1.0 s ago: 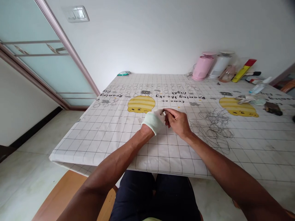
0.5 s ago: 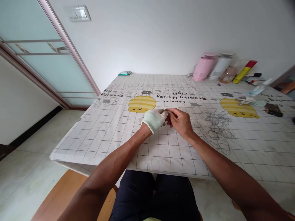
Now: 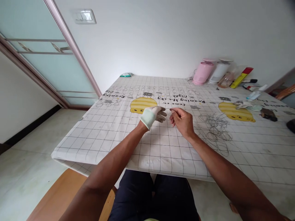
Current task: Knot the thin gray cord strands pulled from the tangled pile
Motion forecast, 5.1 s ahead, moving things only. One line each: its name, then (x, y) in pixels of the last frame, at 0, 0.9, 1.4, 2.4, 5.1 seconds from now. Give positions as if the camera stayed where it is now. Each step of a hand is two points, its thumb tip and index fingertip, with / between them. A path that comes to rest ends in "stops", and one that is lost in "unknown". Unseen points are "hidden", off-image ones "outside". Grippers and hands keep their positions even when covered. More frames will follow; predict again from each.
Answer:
left hand: (163, 108)/(165, 110) (167, 108)/(166, 111) (166, 108)/(166, 108) (169, 110)/(166, 114) (162, 113)/(161, 114)
right hand: (171, 110)/(169, 111) (169, 112)/(167, 113) (168, 112)/(167, 113) (170, 115)/(171, 118) unknown

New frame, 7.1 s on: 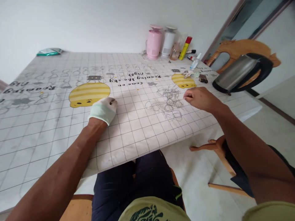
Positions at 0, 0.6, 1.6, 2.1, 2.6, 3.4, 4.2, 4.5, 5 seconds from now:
thin gray cord strand: hidden hidden hidden (159, 97) (174, 82) (164, 86) (138, 89) (136, 87) (141, 86)
left hand: (114, 102)/(117, 104) (114, 102)/(116, 105) (115, 103)/(117, 105) (115, 103)/(117, 105) (115, 103)/(117, 105) (135, 89)/(132, 88) (127, 95)/(131, 97) (116, 91)/(121, 94) (118, 94)/(124, 98)
right hand: (188, 99)/(188, 102) (178, 87)/(178, 89) (166, 90)/(166, 92) (159, 95)/(158, 95) (175, 76)/(176, 77) (160, 77)/(166, 80) (149, 86)/(147, 88) (152, 86)/(151, 87) (158, 76)/(162, 79)

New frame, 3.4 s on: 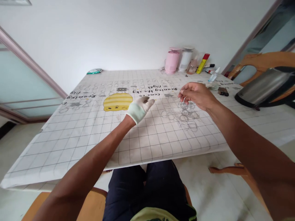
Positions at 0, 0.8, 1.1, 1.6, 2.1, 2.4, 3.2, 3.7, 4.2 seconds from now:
thin gray cord strand: (180, 98) (157, 99) (155, 98) (160, 98) (171, 102) (153, 102) (149, 101) (153, 102) (153, 101)
left hand: (155, 100)/(152, 99) (148, 104)/(151, 106) (139, 100)/(143, 103) (140, 103)/(144, 107) (144, 101)/(146, 103) (149, 103)/(147, 104) (146, 102)/(149, 102) (151, 108)/(154, 109) (153, 107)/(155, 108)
right hand: (177, 91)/(181, 93) (166, 98)/(165, 99) (169, 98)/(169, 99) (174, 90)/(178, 92) (194, 101)/(196, 100) (157, 102)/(154, 96) (150, 101)/(149, 103) (153, 97)/(154, 97) (152, 96)/(153, 96)

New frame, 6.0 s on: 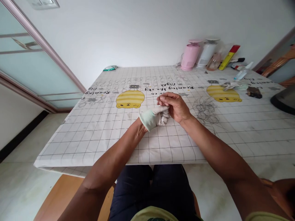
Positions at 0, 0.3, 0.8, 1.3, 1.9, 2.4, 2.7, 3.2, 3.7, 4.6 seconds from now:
thin gray cord strand: (162, 105) (160, 105) (165, 103) (166, 107) (169, 105) (171, 104) (171, 102) (171, 100) (169, 101) (166, 101)
right hand: (160, 99)/(160, 99) (158, 99)/(159, 103) (164, 96)/(163, 97) (164, 100)/(164, 101) (169, 101)/(172, 99) (169, 96)/(172, 94) (169, 94)/(173, 93) (172, 91)/(171, 90) (169, 95)/(168, 95) (168, 92)/(167, 95)

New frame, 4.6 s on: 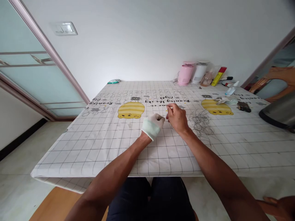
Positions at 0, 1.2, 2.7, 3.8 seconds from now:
left hand: (162, 119)/(162, 123) (161, 120)/(158, 123) (161, 114)/(159, 118) (150, 105)/(152, 110)
right hand: (166, 106)/(165, 108) (167, 116)/(166, 118) (163, 115)/(161, 110) (165, 111)/(163, 114)

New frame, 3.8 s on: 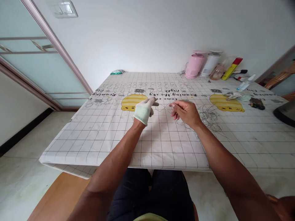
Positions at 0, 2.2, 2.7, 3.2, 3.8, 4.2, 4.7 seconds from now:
thin gray cord strand: (166, 104) (116, 110) hidden hidden hidden hidden hidden
thin gray cord strand: hidden hidden hidden (182, 118) (184, 114) (177, 108) (166, 104)
right hand: (172, 104)/(169, 108) (112, 108)/(122, 103) (140, 86)/(144, 88) (187, 118)/(188, 120) (187, 115)/(186, 115) (179, 105)/(179, 106) (170, 100)/(170, 105)

